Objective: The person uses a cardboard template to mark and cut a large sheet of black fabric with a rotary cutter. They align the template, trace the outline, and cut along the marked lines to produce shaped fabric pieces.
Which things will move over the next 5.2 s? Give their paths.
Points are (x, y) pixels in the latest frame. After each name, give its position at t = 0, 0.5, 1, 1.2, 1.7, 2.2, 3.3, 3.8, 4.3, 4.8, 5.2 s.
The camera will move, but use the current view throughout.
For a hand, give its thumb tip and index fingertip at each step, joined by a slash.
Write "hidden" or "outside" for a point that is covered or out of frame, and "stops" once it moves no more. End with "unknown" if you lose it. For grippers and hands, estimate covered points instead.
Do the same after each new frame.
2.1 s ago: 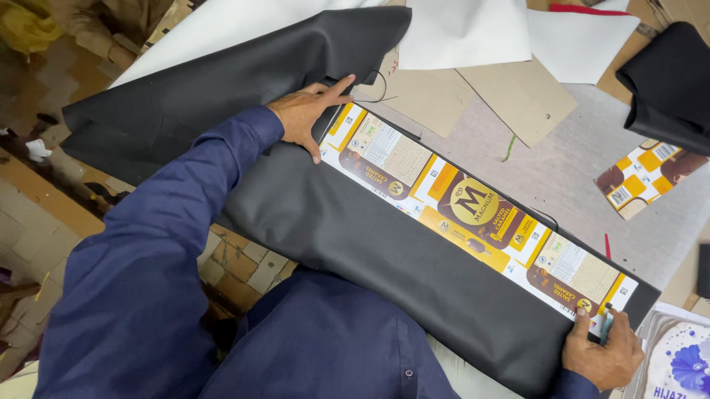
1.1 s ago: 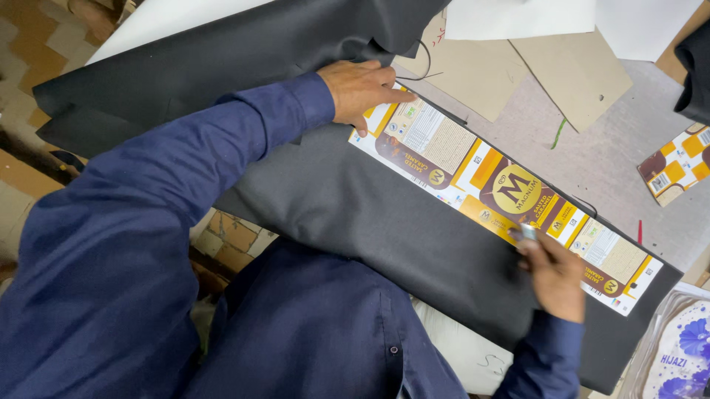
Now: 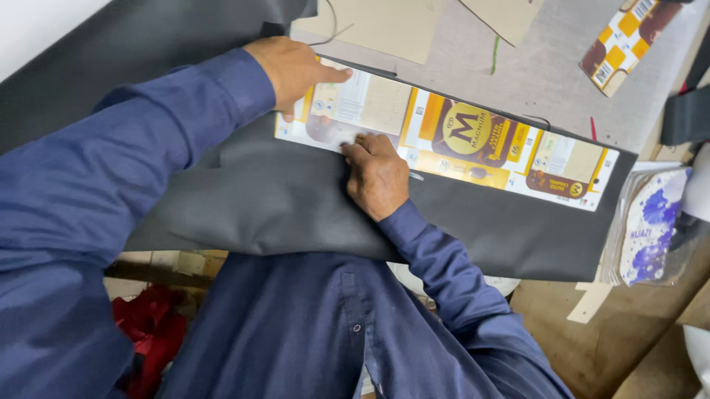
long Magnum cardboard template: (449, 135) (442, 135) (453, 142) (460, 141) (458, 144) (452, 140) outside (684, 173) stops
teal-handled cutting knife: (399, 170) (494, 193) (596, 218) (613, 216) (646, 230) (645, 189) hidden (633, 178) (621, 177) (633, 168) (639, 149)
large black fabric sheet: (277, 194) (277, 194) (277, 194) (277, 194) (277, 194) (277, 194) (277, 194) (300, 188) (280, 195) (273, 202) (268, 197)
wide black fabric strip: hidden hidden hidden hidden hidden hidden (426, 135) (443, 137) (434, 133) (439, 139) (445, 121)
left hand: (285, 115)/(351, 73) (418, 128)/(433, 123) (483, 150)/(515, 148) (490, 153)/(523, 150) (491, 149)/(527, 149) (456, 171)/(466, 105) (340, 105)/(296, 82) (339, 104)/(304, 89) (296, 142)/(283, 100) (314, 128)/(318, 110) (310, 123)/(284, 122)
right hand: (354, 162)/(346, 150) (451, 186)/(444, 176) (553, 210)/(551, 201) (607, 223)/(605, 216) (645, 236)/(641, 228) (614, 181)/(632, 176) outside (616, 174)/(646, 157) (615, 164)/(639, 152) (606, 164)/(625, 157) (611, 144)/(629, 145)

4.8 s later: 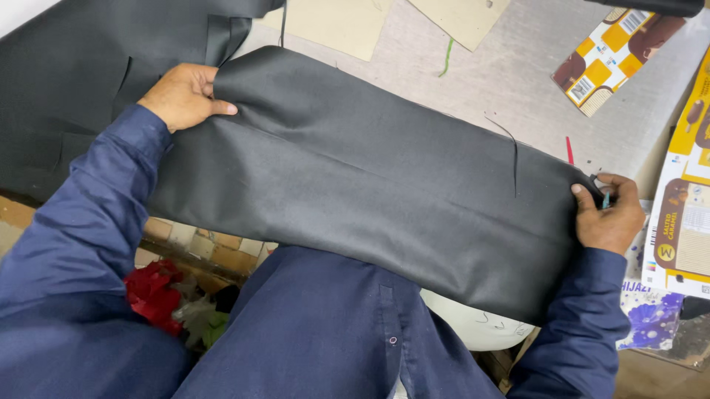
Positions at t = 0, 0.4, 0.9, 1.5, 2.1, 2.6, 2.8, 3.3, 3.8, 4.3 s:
teal-handled cutting knife: (606, 199) (619, 179) (337, 136) (257, 125) (380, 196) (487, 266) (527, 276) (587, 251) (568, 289) (605, 217)
large black fabric sheet: (255, 194) (248, 189) (241, 177) (268, 194) (268, 194) (268, 194) (268, 194) (435, 241) (394, 222) (388, 221)
wide black fabric strip: (394, 144) (401, 126) (411, 120) (391, 117) (434, 141) (506, 163) (520, 161) (502, 135) (512, 144) (509, 147)
left hand: (236, 109)/(244, 93) (237, 105)/(206, 100) (234, 87)/(207, 71) (226, 82)/(203, 67) (290, 94)/(290, 80) (460, 168)/(444, 122) (493, 168)/(477, 136) (496, 129)/(487, 104) (558, 281)/(574, 231) (548, 285)/(546, 255)
right hand: (576, 191)/(598, 185) (587, 170)/(608, 173) (344, 141)/(338, 125) (216, 113)/(207, 102) (373, 192)/(376, 180) (480, 258)/(489, 251) (524, 269)/(533, 262) (581, 249)/(586, 241) (566, 293)/(566, 289) (560, 225)/(603, 206)

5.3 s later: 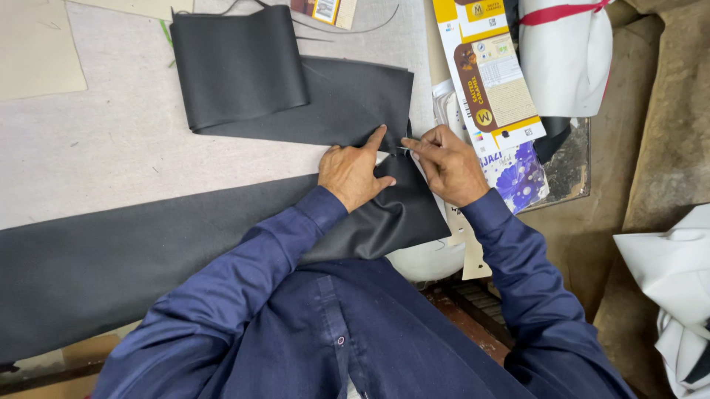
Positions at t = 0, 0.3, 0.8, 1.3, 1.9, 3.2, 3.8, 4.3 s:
teal-handled cutting knife: (413, 153) (407, 158) (403, 157) (424, 157) (428, 144) (343, 126) (286, 139) hidden
wide black fabric strip: (277, 89) (277, 89) (277, 89) (277, 89) (287, 78) (212, 108) (183, 118) (107, 122)
thin black fabric scrap: hidden hidden hidden hidden hidden (358, 93) (358, 93) (319, 57)
left hand: (393, 183)/(380, 124) (392, 185)/(380, 125) (392, 185)/(379, 125) (382, 200)/(381, 125) (221, 84)/(173, 67) (159, 120)/(139, 85) (110, 124)/(99, 62) (23, 119)/(21, 85)
right hand: (416, 157)/(404, 141) (409, 161)/(405, 156) (405, 158)/(404, 154) (430, 157)/(426, 154) (420, 144)/(419, 141) (324, 131)/(350, 107) (129, 138)/(143, 26) (352, 57)/(345, 51)

